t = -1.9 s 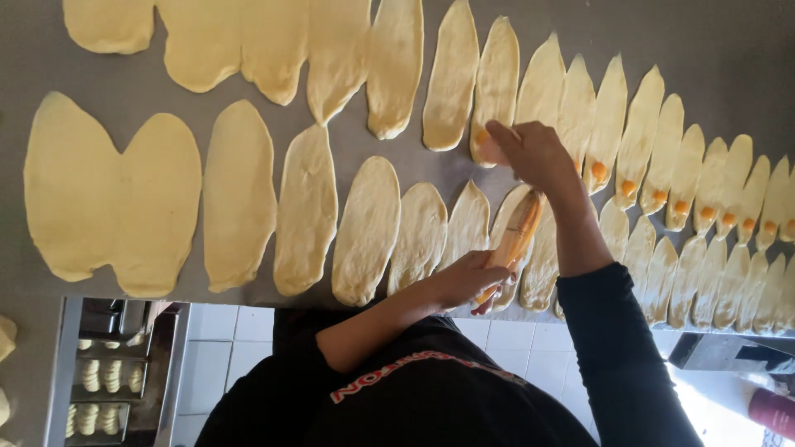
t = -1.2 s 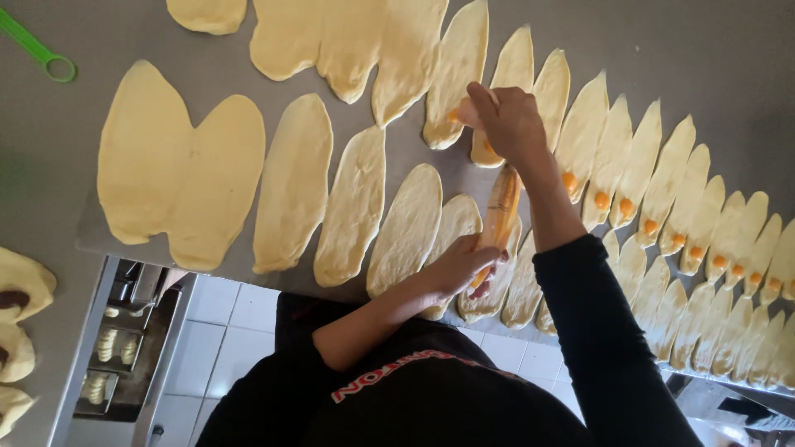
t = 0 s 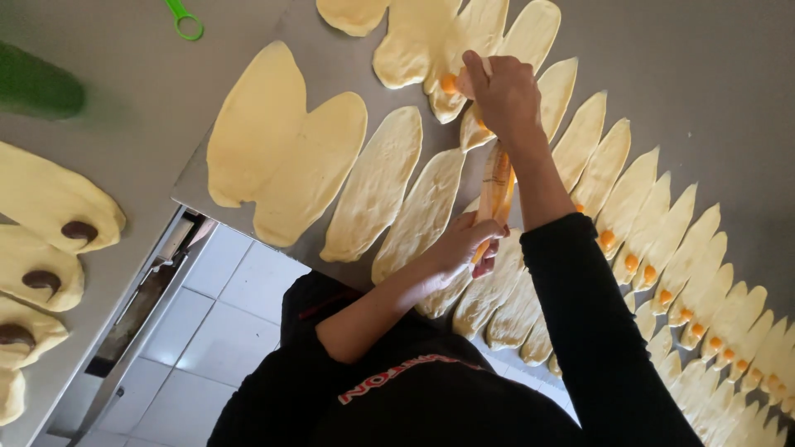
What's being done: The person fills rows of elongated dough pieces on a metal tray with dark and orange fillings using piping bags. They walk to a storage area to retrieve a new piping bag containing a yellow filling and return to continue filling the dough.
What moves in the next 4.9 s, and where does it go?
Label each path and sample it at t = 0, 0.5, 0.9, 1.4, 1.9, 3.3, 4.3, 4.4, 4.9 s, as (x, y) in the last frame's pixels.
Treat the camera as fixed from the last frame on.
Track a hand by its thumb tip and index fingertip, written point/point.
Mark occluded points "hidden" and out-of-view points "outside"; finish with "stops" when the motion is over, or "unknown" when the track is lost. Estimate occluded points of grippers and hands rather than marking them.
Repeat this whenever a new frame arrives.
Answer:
clear piping bag of orange filling: (496, 180) (462, 158) (468, 133) (431, 157) outside outside hidden hidden hidden
left hand: (504, 233)/(504, 238) (481, 212)/(478, 218) (480, 201)/(482, 206) (454, 217)/(454, 224) outside outside outside outside unknown
right hand: (470, 53)/(494, 95) (421, 20)/(449, 61) outside/(445, 38) (383, 18)/(414, 32) (354, 446)/(346, 405) outside unknown

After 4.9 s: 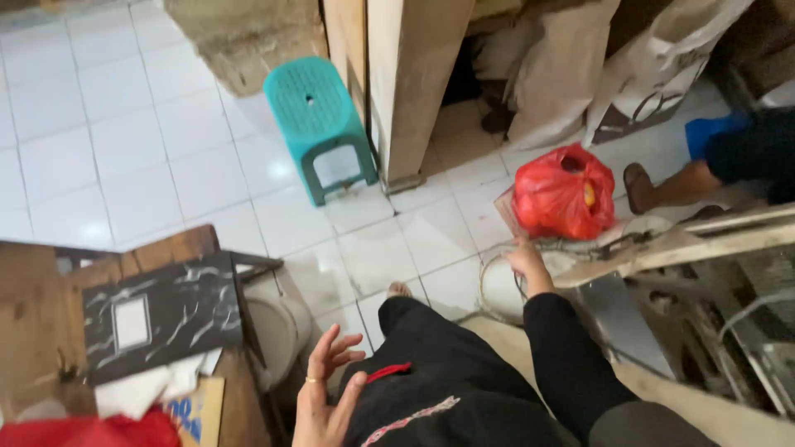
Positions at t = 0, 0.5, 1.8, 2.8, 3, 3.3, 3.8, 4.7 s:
left hand: (360, 368)/(337, 322) (505, 84)/(502, 62) outside outside outside outside outside outside
right hand: (499, 242)/(508, 235) (543, 77)/(544, 73) outside outside outside outside outside outside

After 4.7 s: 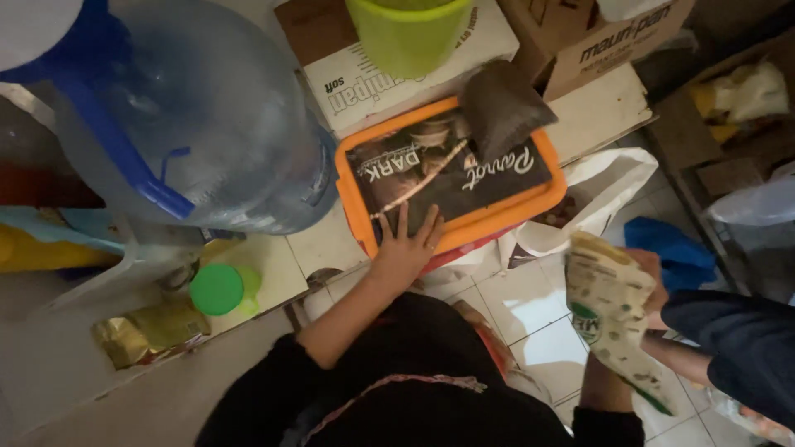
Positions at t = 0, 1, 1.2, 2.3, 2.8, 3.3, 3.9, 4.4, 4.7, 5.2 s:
white and green printed piping bag of yellow filling: (609, 310) (317, 309) outside outside outside outside outside outside outside outside
orange and blue lid with dark chocolate label: (450, 174) (311, 197) hidden hidden hidden hidden hidden hidden hidden hidden
left hand: (415, 248)/(439, 216) (197, 396)/(219, 354) outside outside outside outside outside outside outside outside
right hand: (604, 325)/(593, 289) (301, 326)/(286, 315) outside outside outside outside outside outside outside outside

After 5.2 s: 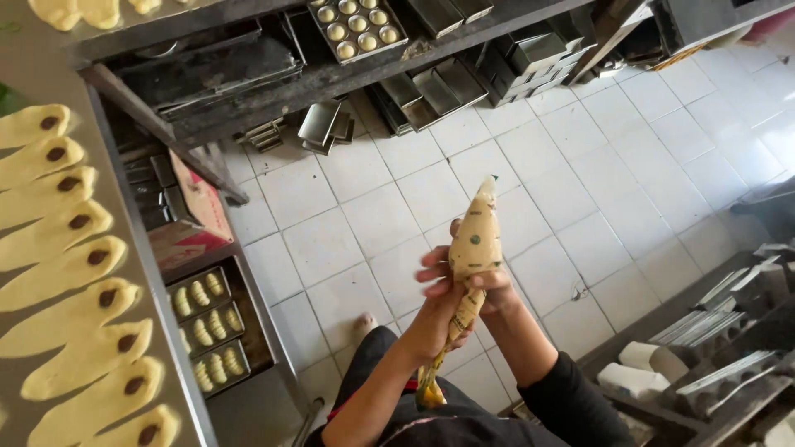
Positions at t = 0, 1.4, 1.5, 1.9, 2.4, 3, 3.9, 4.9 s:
white and green printed piping bag of yellow filling: (473, 267) outside outside outside outside outside outside outside
left hand: (465, 276)/(470, 322) outside outside outside outside outside outside outside
right hand: (472, 277)/(454, 233) outside outside outside outside outside outside outside

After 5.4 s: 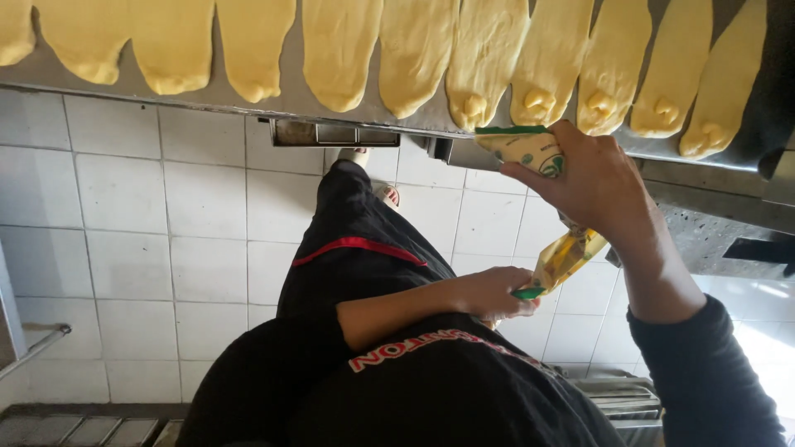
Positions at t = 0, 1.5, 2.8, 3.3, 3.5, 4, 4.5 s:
white and green printed piping bag of yellow filling: (559, 199) (350, 168) (209, 138) (145, 134) (114, 136) (36, 139) outside
left hand: (534, 316)/(529, 304) (346, 303)/(353, 306) (262, 234)/(257, 247) (188, 246)/(196, 252) (137, 247)/(143, 252) (58, 255)/(94, 253) (5, 243)/(45, 243)
right hand: (498, 166)/(546, 157) (270, 109)/(339, 117) (95, 57)/(175, 64) (26, 51)/(115, 55) (4, 36)/(99, 53) outside/(12, 67) outside

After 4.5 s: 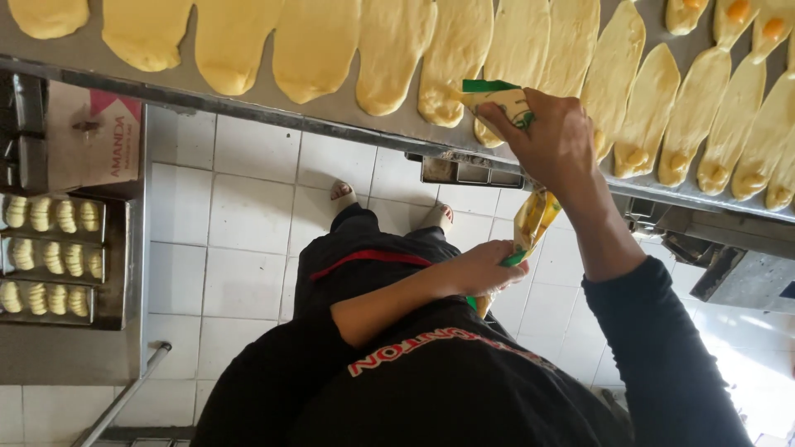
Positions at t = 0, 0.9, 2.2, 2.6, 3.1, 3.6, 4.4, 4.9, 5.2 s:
white and green printed piping bag of yellow filling: (534, 189) (489, 148) (357, 157) (327, 169) (259, 141) (183, 108) outside outside outside
left hand: (524, 279)/(518, 278) (485, 253)/(484, 247) (339, 273)/(352, 270) (304, 277)/(323, 275) (254, 251)/(280, 251) (193, 225)/(219, 227) (29, 226)/(82, 235) outside/(37, 212) outside
right hand: (477, 111)/(520, 134) (439, 103)/(448, 107) (280, 54)/(320, 85) (251, 58)/(299, 97) (168, 16)/(232, 59) outside/(154, 18) outside outside outside

